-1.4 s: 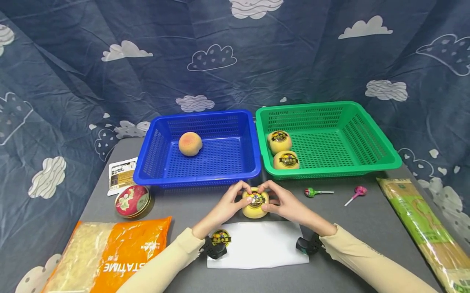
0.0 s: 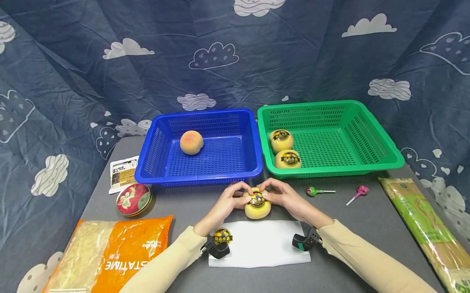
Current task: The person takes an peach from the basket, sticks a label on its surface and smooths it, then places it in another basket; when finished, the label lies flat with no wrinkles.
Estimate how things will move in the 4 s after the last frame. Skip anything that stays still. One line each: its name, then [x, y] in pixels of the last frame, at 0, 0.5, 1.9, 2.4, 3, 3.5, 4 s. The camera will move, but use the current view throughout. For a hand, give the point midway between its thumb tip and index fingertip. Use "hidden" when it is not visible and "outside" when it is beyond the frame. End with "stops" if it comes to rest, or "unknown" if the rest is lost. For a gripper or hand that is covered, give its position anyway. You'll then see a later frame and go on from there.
yellow peach: [257, 205] [257, 205] [257, 205] [257, 206] [260, 206] [296, 171] [316, 147]
black and gold label: [257, 199] [256, 200] [256, 200] [256, 201] [259, 202] [294, 167] [317, 142]
left hand: [259, 195] [260, 194] [260, 192] [260, 192] [272, 202] [304, 168] [328, 143]
right hand: [267, 191] [268, 190] [267, 195] [267, 191] [297, 187] [349, 167] [352, 166]

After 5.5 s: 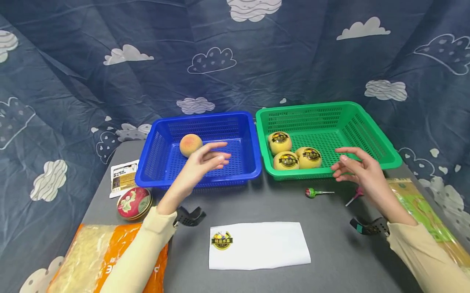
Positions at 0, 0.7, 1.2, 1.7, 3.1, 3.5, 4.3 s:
yellow peach with red blush: [191, 145] [191, 145] [191, 145] [189, 145] [198, 147] [205, 133] [258, 194]
left hand: [233, 151] [192, 174] stops
right hand: [342, 154] [230, 115] [196, 131] [198, 147] [202, 140] [214, 126] [261, 189]

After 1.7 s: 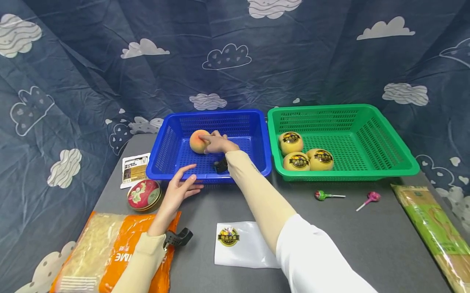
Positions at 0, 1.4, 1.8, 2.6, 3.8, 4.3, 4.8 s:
yellow peach with red blush: [201, 142] [209, 143] [218, 129] [269, 194] [268, 204] stops
left hand: [203, 170] [203, 170] [203, 171] [203, 171] [238, 225] [240, 239] [244, 222]
right hand: [208, 143] [214, 137] [227, 123] [272, 190] [279, 211] [284, 252] [284, 252]

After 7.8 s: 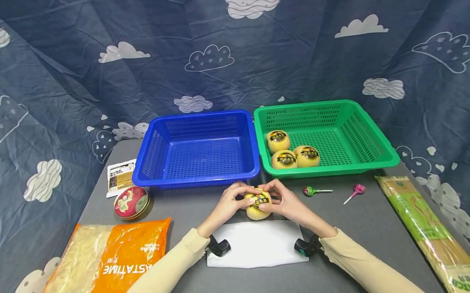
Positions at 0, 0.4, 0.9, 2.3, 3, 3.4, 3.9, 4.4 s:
yellow peach with red blush: [258, 206] [257, 206] [258, 205] [258, 207] [269, 207] [296, 167] [303, 130] [303, 133]
black and gold label: [261, 200] [259, 201] [258, 200] [258, 203] [270, 206] [296, 163] [306, 126] [306, 127]
left hand: [263, 195] [262, 197] [265, 200] [262, 194] [280, 206] [305, 164] [316, 126] [316, 126]
right hand: [268, 197] [270, 199] [271, 197] [271, 193] [319, 180] [345, 167] stops

